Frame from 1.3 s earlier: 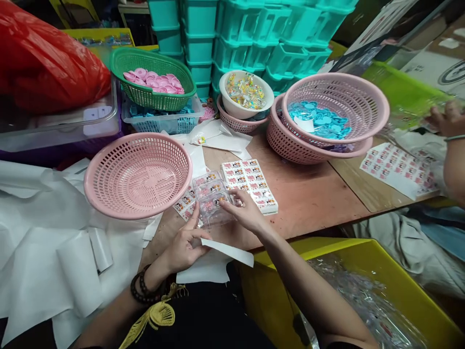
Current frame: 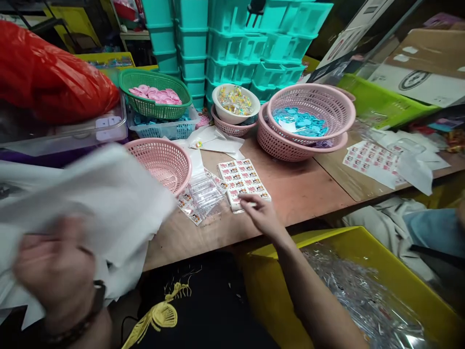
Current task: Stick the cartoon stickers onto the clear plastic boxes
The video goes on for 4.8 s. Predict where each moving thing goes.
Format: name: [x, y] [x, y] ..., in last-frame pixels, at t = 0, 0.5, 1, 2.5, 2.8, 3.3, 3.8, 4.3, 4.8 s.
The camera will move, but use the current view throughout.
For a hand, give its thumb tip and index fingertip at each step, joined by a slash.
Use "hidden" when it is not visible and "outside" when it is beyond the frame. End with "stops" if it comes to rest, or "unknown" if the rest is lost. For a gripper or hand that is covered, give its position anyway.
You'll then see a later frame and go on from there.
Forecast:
cartoon sticker sheet: [190, 206] [190, 206] [187, 200] [219, 269] [209, 260] [202, 257] [199, 258] [209, 244] [199, 250]
single cartoon sticker: hidden hidden hidden hidden hidden hidden hidden [204, 259] [214, 211]
right hand: [241, 202]/[236, 198] [219, 186]/[218, 178] [216, 186]/[218, 179] [229, 246]/[227, 248] [221, 241]/[225, 242] [212, 235]/[217, 238] [213, 236]/[203, 233] [225, 258]/[213, 264] [221, 206]/[227, 211]

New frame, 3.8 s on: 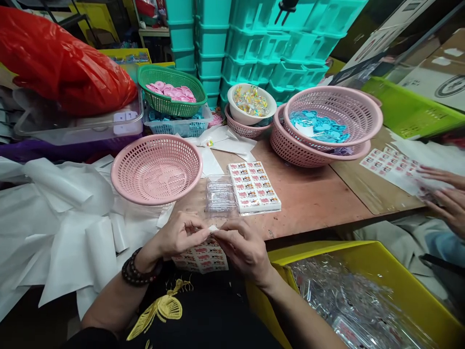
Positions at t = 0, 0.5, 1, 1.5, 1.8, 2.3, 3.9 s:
cartoon sticker sheet: [203, 255] [215, 241] [204, 242] [204, 242] [205, 242] [206, 244] [243, 280]
single cartoon sticker: hidden [212, 257] [222, 211] [222, 212] [223, 212] [221, 213] hidden
left hand: [211, 232]/[206, 243] [210, 219]/[205, 232] [206, 226]/[205, 234] [208, 228]/[205, 237] [213, 232]/[212, 238] [210, 224]/[207, 234] [287, 282]/[264, 279]
right hand: [221, 236]/[212, 232] [233, 258]/[221, 263] [230, 206]/[236, 211] [230, 206]/[235, 212] [229, 206]/[234, 213] [232, 224]/[242, 182] outside

